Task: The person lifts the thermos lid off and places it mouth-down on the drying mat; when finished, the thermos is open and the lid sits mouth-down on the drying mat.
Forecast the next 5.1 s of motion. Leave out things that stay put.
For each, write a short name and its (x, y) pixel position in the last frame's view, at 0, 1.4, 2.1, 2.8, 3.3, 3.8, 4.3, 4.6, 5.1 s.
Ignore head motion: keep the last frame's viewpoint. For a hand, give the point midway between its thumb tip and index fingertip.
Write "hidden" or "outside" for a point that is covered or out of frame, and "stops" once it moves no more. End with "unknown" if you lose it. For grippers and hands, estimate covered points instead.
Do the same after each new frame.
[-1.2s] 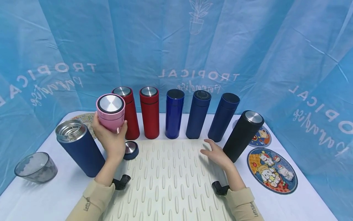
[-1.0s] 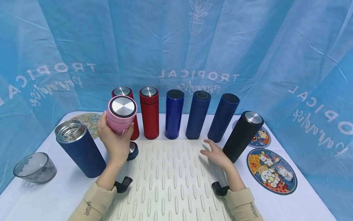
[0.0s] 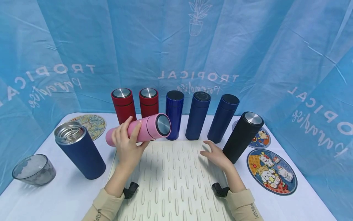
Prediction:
pink thermos body: (131, 132) (141, 141) stops
pink thermos lid: (159, 126) (178, 140) (179, 141) (181, 142) stops
left hand: (142, 130) (158, 140) (159, 141) stops

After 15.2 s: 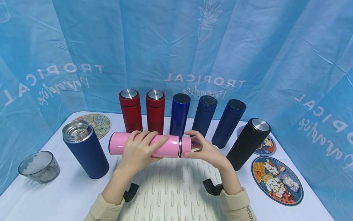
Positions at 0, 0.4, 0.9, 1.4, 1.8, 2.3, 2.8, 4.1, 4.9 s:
pink thermos body: (145, 145) (145, 145) (144, 144) (144, 145) (145, 145) (146, 145) (145, 142) (116, 126) (107, 130)
pink thermos lid: (186, 147) (186, 147) (186, 146) (187, 147) (188, 147) (193, 146) (195, 144) (193, 145) (190, 145)
left hand: (162, 145) (162, 145) (161, 145) (161, 145) (162, 146) (162, 145) (158, 139) (115, 122) (101, 122)
right hand: (181, 142) (183, 139) (181, 142) (183, 138) (182, 141) (188, 143) (191, 142) (188, 143) (187, 144)

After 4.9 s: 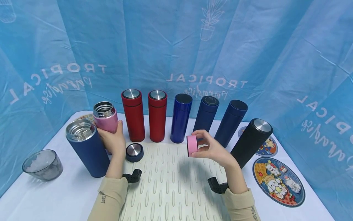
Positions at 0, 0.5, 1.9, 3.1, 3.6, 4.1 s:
pink thermos lid: (192, 145) (190, 147) (151, 153) stops
right hand: (188, 144) (186, 145) (145, 152) (149, 145) (169, 142) (188, 141)

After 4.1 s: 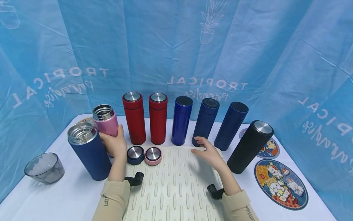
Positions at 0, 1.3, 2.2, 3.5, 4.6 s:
left hand: (106, 126) (105, 127) (136, 122) (132, 116) (137, 121)
right hand: (189, 143) (205, 146) (204, 148) (203, 149) unknown

